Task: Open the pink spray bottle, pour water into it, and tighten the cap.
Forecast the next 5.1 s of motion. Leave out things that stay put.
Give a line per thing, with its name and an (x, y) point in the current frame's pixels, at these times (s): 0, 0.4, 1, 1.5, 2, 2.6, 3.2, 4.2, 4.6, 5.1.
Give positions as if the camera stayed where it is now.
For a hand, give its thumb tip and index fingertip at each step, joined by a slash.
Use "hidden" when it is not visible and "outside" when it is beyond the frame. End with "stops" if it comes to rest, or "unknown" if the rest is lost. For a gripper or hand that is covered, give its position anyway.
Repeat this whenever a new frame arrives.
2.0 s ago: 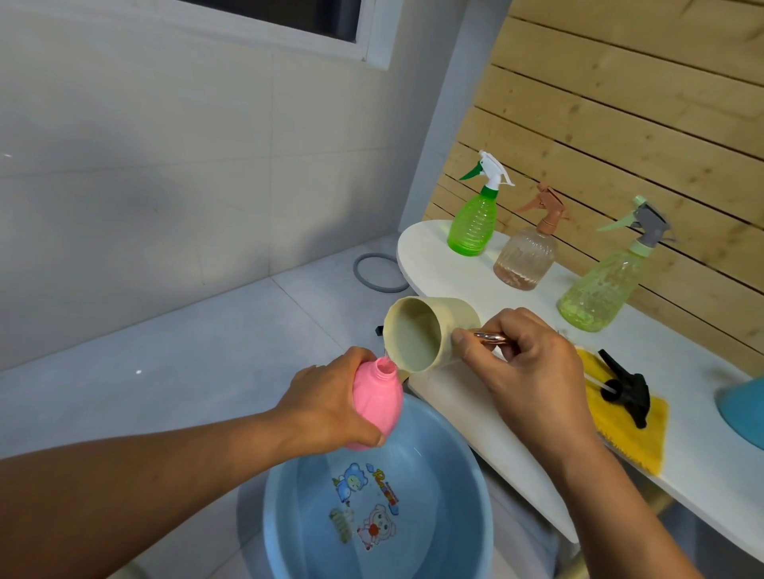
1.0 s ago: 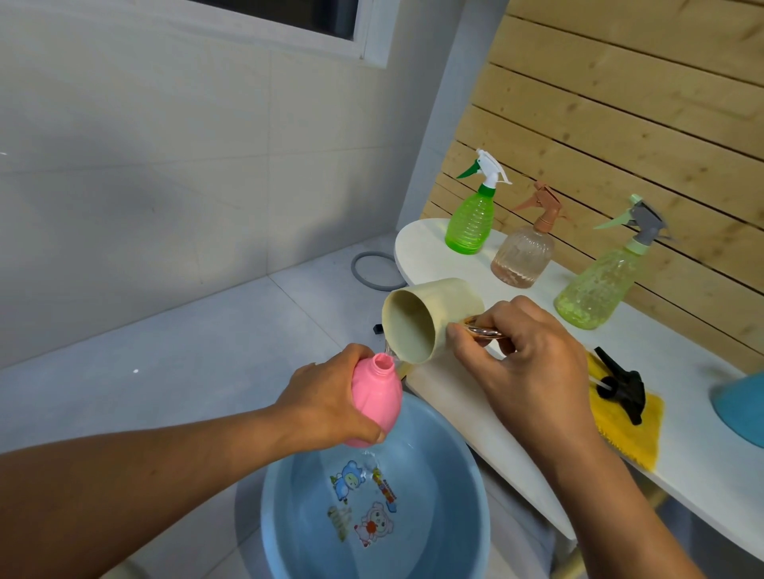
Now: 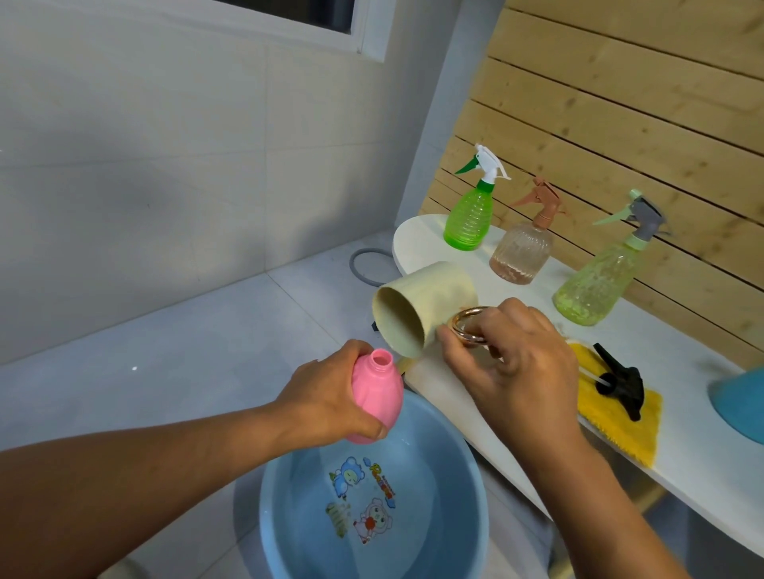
pink spray bottle: (376, 392) (360, 390) (364, 390) (337, 383) (344, 411) (359, 422) (369, 417) (374, 415) stops
cream mug with ring handle: (424, 307) (409, 387) (403, 449) (342, 459) (385, 420) (420, 363) (419, 352) (428, 345) (430, 344) (430, 339)
left hand: (387, 436)/(379, 354) (368, 430)/(363, 356) (375, 438)/(370, 356) (349, 426)/(346, 351) (350, 455)/(349, 375) (365, 467)/(362, 384) (376, 463)/(373, 378) (382, 461)/(377, 376) stops
right hand: (443, 328)/(462, 341) (427, 370)/(440, 402) (402, 464)/(400, 460) (351, 443)/(352, 461) (398, 411)/(421, 433) (458, 354)/(485, 382) (459, 345)/(487, 368) (457, 339)/(488, 362) (457, 339)/(485, 359) (453, 338)/(478, 354)

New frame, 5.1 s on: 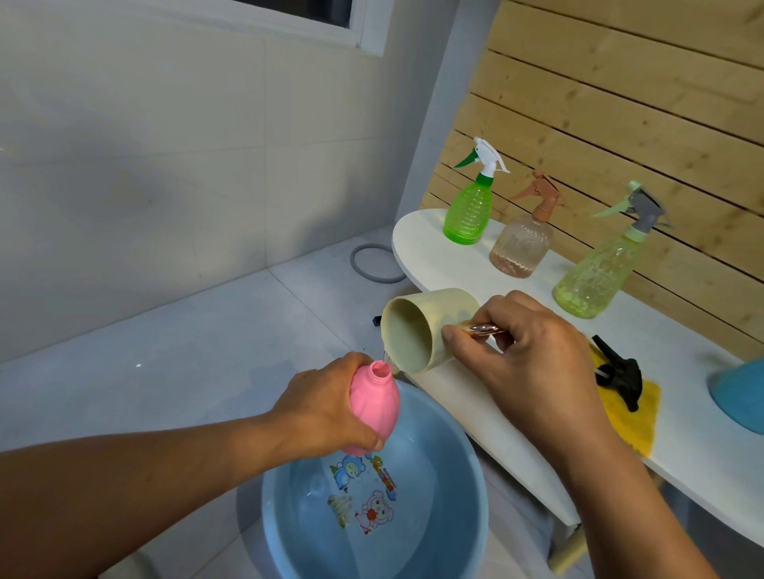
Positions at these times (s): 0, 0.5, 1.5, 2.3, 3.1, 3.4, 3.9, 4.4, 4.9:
pink spray bottle: (375, 405) (375, 404) (372, 396) (358, 387) (342, 404) (348, 404) (357, 394) (360, 394) (370, 393)
cream mug with ring handle: (427, 330) (428, 324) (416, 319) (408, 446) (391, 381) (406, 327) (395, 318) (401, 318) (413, 311)
left hand: (382, 449)/(379, 366) (385, 450)/(380, 365) (383, 437)/(376, 356) (365, 426)/(362, 357) (347, 444)/(347, 373) (356, 446)/(352, 371) (371, 436)/(361, 353) (373, 437)/(363, 355) (382, 435)/(370, 354)
right hand: (450, 328)/(475, 344) (447, 330)/(470, 343) (443, 325)/(466, 348) (406, 456)/(406, 455) (418, 377)/(431, 401) (446, 329)/(470, 357) (437, 318)/(461, 338) (434, 321)/(459, 340) (443, 317)/(459, 330)

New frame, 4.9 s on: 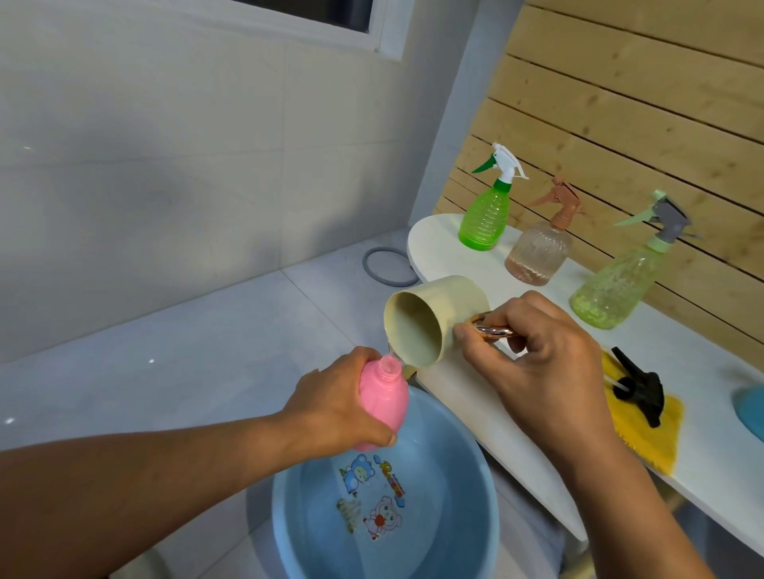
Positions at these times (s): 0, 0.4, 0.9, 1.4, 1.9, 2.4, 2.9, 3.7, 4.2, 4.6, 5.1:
pink spray bottle: (383, 399) (389, 399) (398, 402) (405, 391) (411, 351) (418, 344) (418, 346) (433, 358) stops
cream mug with ring handle: (433, 320) (447, 324) (475, 328) (499, 276) (451, 242) (444, 243) stops
black spray head: (640, 387) (640, 387) (640, 387) (640, 387) (640, 387) (640, 387) (636, 388) (631, 391) (611, 365) (595, 285) (533, 217)
left hand: (395, 442)/(384, 359) (403, 443)/(390, 362) (411, 446)/(401, 365) (418, 436)/(408, 354) (421, 392)/(414, 317) (431, 384)/(422, 313) (432, 386)/(423, 315) (451, 397)/(438, 321) (444, 399)/(429, 324) stops
right hand: (462, 327)/(478, 339) (486, 321)/(511, 346) (486, 347)/(508, 365) (552, 270)/(548, 300) (483, 247)/(485, 262) (476, 249)/(478, 264) (483, 230)/(485, 264) (630, 361)/(645, 394) (616, 358)/(626, 378) (594, 277)/(604, 290) (522, 219)/(553, 199)

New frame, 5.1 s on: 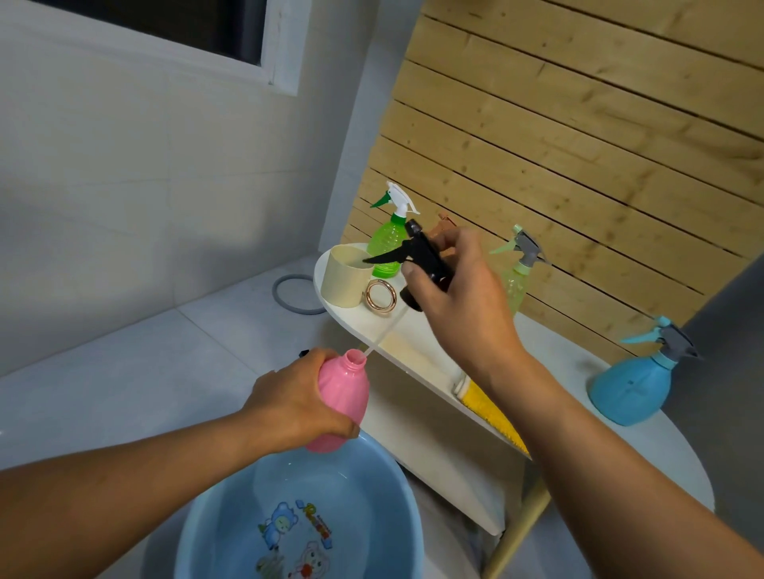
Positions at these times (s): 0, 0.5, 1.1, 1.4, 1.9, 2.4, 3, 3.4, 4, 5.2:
pink spray bottle: (340, 398) (347, 397) (384, 360) (432, 324) (442, 332) (443, 332) (446, 340) stops
black spray head: (418, 259) (358, 336) (398, 289) (450, 257) (458, 271) (464, 267) (470, 272) stops
left hand: (360, 436)/(342, 359) (368, 433)/(354, 354) (400, 387)/(392, 315) (444, 348)/(435, 287) (456, 353)/(440, 305) (455, 355)/(444, 298) (458, 365)/(437, 299) (463, 365)/(443, 305) (459, 369)/(452, 303) (478, 364)/(432, 311)
right hand: (408, 263)/(432, 245) (349, 350)/(357, 326) (403, 320)/(397, 289) (453, 284)/(450, 259) (456, 299)/(456, 263) (449, 286)/(476, 255) (458, 294)/(492, 255) (460, 297)/(495, 260) (463, 301)/(499, 260) (458, 293)/(495, 261)

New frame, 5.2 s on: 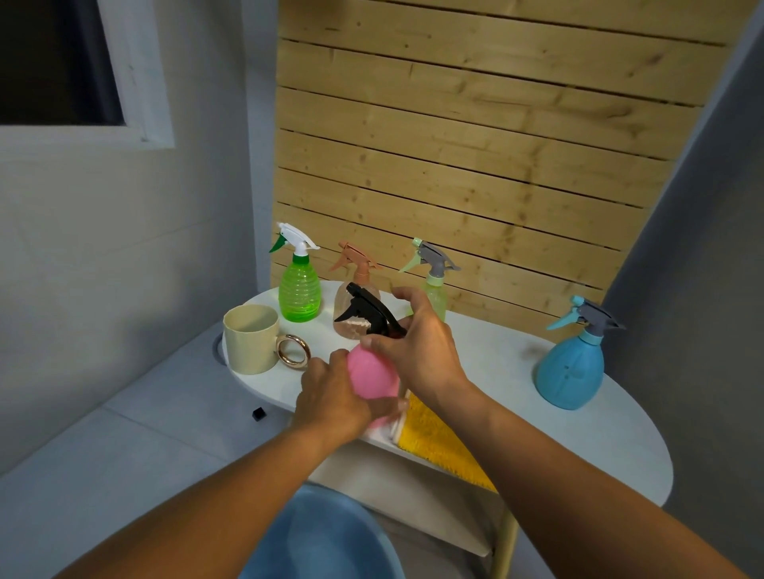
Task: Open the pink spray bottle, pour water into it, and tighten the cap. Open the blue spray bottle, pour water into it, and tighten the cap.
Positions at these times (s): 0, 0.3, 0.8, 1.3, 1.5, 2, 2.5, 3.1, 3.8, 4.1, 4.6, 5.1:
pink spray bottle: (372, 382) (370, 384) (372, 385) (375, 379) (411, 340) (498, 332) (491, 347) (499, 348) stops
black spray head: (372, 310) (374, 310) (379, 313) (375, 311) (421, 264) (505, 267) (496, 290) (503, 291) stops
blue spray bottle: (569, 372) (569, 372) (569, 372) (569, 372) (569, 372) (569, 372) (569, 372) (569, 372) (588, 366) (521, 350) (337, 406) (247, 479)
gray and blue spray head: (592, 316) (592, 316) (592, 316) (592, 316) (592, 316) (592, 316) (592, 316) (592, 316) (604, 301) (566, 268) (417, 345) (340, 408)
left hand: (405, 402)/(351, 352) (398, 406)/(355, 350) (400, 408)/(360, 346) (400, 407)/(355, 346) (433, 373)/(388, 308) (497, 375)/(483, 327) (498, 385)/(492, 343) (501, 383)/(498, 342) (511, 371)/(488, 323) (532, 404)/(497, 318) (336, 464)/(321, 370) (202, 432)/(253, 451)
right hand: (360, 336)/(390, 290) (359, 333)/(397, 294) (366, 339)/(382, 340) (365, 324)/(386, 333) (420, 287)/(434, 285) (514, 279)/(518, 270) (505, 298)/(509, 288) (512, 300)/(515, 292) (594, 317)/(597, 308) (543, 285)/(542, 280) (388, 354)/(396, 350) (306, 429)/(322, 402)

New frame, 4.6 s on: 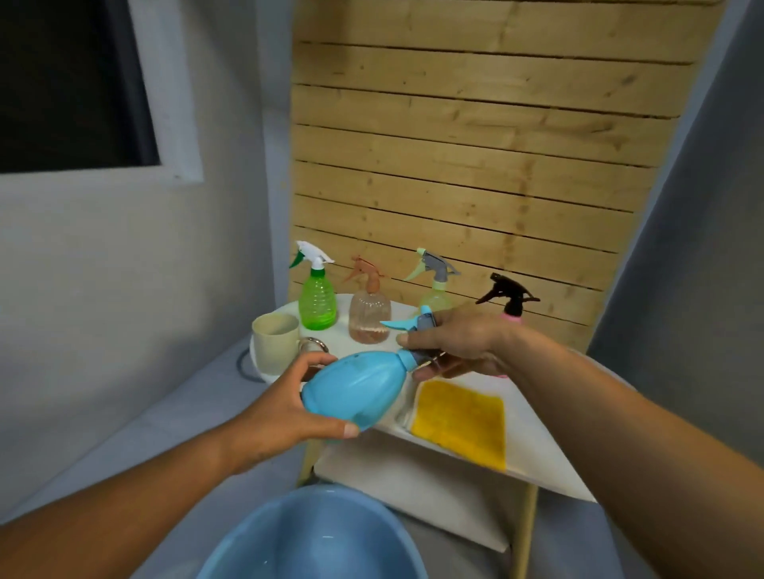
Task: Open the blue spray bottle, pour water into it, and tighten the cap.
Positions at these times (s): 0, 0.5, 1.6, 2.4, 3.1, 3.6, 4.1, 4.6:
cream mug with ring handle: (276, 341) (276, 341) (276, 341) (276, 341) (278, 341) (250, 369) (288, 505) (332, 552)
blue spray bottle: (356, 387) (284, 449) (278, 440) (278, 439) (267, 470) (240, 541) outside outside
gray and blue spray head: (423, 331) (360, 386) (365, 380) (454, 394) (461, 399) stops
left hand: (357, 434)/(341, 359) (245, 405)/(285, 431) (241, 436)/(267, 428) (258, 462)/(276, 443) (263, 528)/(261, 449) outside/(228, 510) outside/(234, 548) outside/(227, 543)
right hand: (399, 344)/(406, 342) (330, 409)/(343, 390) (335, 407)/(348, 383) (433, 394)/(468, 390) (315, 328)/(317, 343) (277, 367)/(287, 394) (315, 496)/(321, 520) (336, 571)/(329, 556)

